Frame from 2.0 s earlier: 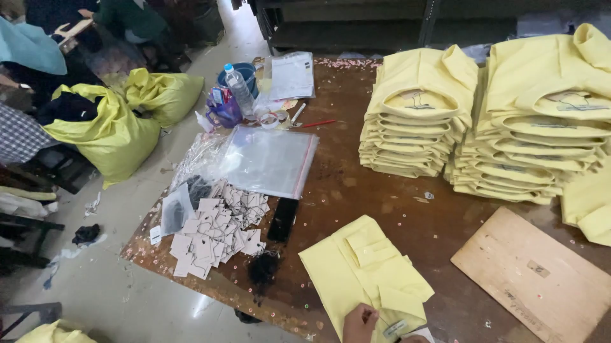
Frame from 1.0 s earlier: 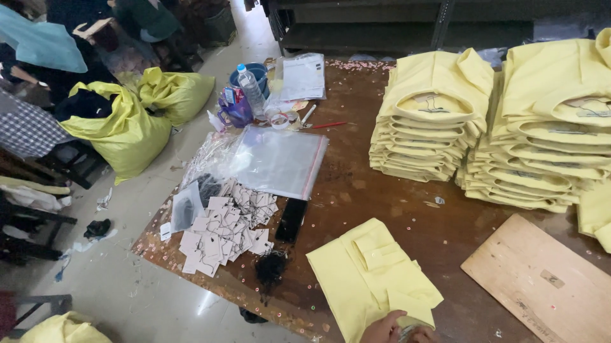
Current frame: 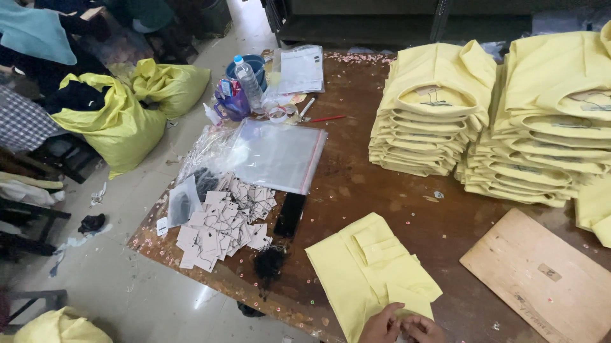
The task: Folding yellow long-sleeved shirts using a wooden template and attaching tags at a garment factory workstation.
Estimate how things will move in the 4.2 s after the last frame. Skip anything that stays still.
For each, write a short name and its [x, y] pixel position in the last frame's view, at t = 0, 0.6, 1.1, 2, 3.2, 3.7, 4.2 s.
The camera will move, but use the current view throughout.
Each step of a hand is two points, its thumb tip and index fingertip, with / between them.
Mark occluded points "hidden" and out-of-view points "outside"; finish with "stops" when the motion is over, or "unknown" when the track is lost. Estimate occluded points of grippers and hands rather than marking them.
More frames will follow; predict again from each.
yellow long-sleeved shirt: [372, 276] [371, 277] [371, 272] [366, 258] [362, 265] [385, 277] [459, 284]
pale pink hang tag with black string: hidden hidden [400, 334] [414, 326] hidden hidden hidden
left hand: [397, 322]/[404, 305] [403, 319]/[400, 310] [380, 328]/[389, 308] [376, 300]/[378, 289] [352, 304]/[337, 314] unknown
right hand: [405, 320]/[402, 322] [404, 320]/[395, 320] [403, 342]/[409, 332] [419, 310]/[415, 306] [397, 239]/[409, 232] [424, 292]/[424, 289] [511, 301]/[518, 282]

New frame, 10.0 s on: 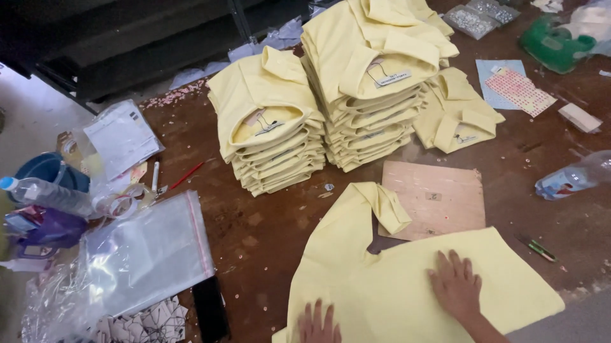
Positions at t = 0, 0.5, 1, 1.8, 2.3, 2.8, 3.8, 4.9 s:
yellow long-sleeved shirt: [411, 291] [380, 258] [382, 254] [384, 271] stops
wooden folding board: [433, 197] [433, 197] [433, 197] [475, 186] [400, 246] [290, 333] [277, 340] [262, 337]
left hand: [337, 322]/[331, 304] [292, 257]/[275, 245] [309, 270]/[290, 259] [302, 315]/[295, 306] outside/[282, 336] outside outside unknown
right hand: [432, 272]/[441, 253] [370, 197]/[375, 176] [445, 206]/[450, 193] [493, 190]/[506, 193] unknown

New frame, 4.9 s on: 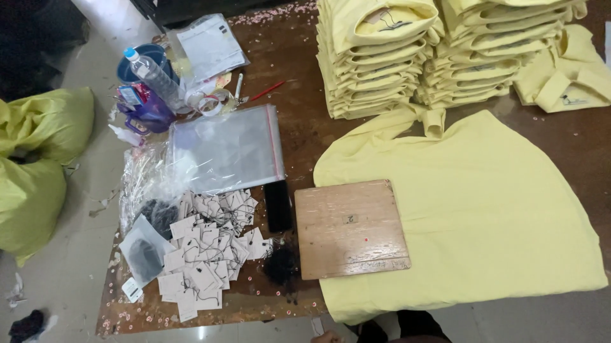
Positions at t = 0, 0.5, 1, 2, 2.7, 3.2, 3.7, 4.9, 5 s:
yellow long-sleeved shirt: [456, 214] [459, 218] [457, 228] [455, 203] [454, 202] [466, 199] [454, 199] [460, 188] [453, 185]

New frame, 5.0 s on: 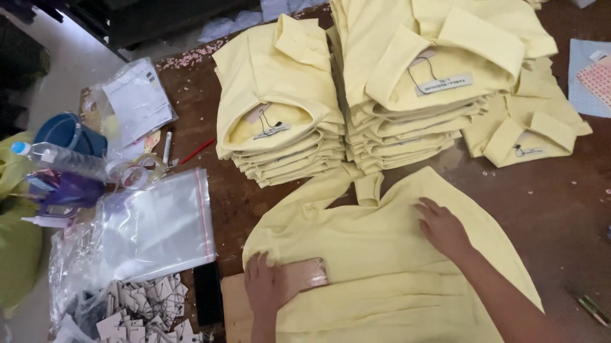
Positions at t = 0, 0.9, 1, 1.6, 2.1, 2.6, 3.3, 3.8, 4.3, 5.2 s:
yellow long-sleeved shirt: [387, 272] [386, 298] [385, 300] [385, 309] [389, 290] [389, 287] [397, 292] [391, 290] [393, 290] [387, 290]
left hand: [278, 264]/[267, 254] [277, 317]/[276, 312] [272, 316]/[273, 311] [276, 311]/[270, 296] [344, 233]/[348, 214] stops
right hand: [423, 223]/[416, 206] [480, 315]/[476, 300] [483, 311]/[479, 298] [457, 299]/[455, 285] [372, 221]/[370, 217] [425, 209]/[419, 208] [367, 224]/[370, 220] [381, 222]/[383, 222] [363, 215]/[368, 221] [422, 208]/[427, 218]

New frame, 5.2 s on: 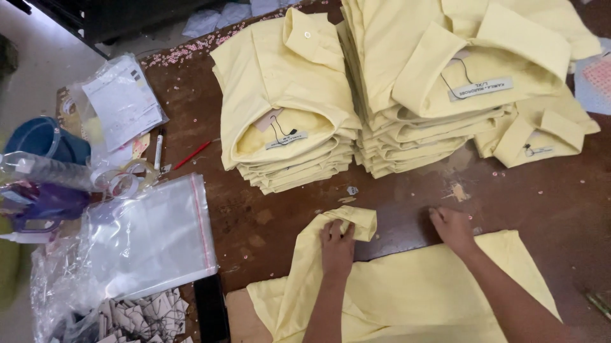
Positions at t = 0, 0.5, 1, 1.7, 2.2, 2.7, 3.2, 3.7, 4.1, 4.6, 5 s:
yellow long-sleeved shirt: [401, 300] [402, 323] outside outside [391, 338] [405, 319] [409, 324] [404, 324] [378, 340] [366, 331] outside
left hand: [352, 238]/[351, 224] [359, 275]/[360, 263] outside outside outside/[327, 337] [387, 323]/[374, 305] [516, 337]/[509, 309] outside/[536, 339] outside outside outside
right hand: [430, 212]/[436, 223] [372, 280]/[372, 258] outside outside/[311, 335] [339, 318]/[324, 298] [507, 275]/[513, 247] [527, 274]/[526, 246] [511, 262]/[515, 257] [448, 289]/[448, 291] [492, 328]/[467, 322] [414, 342]/[417, 342]

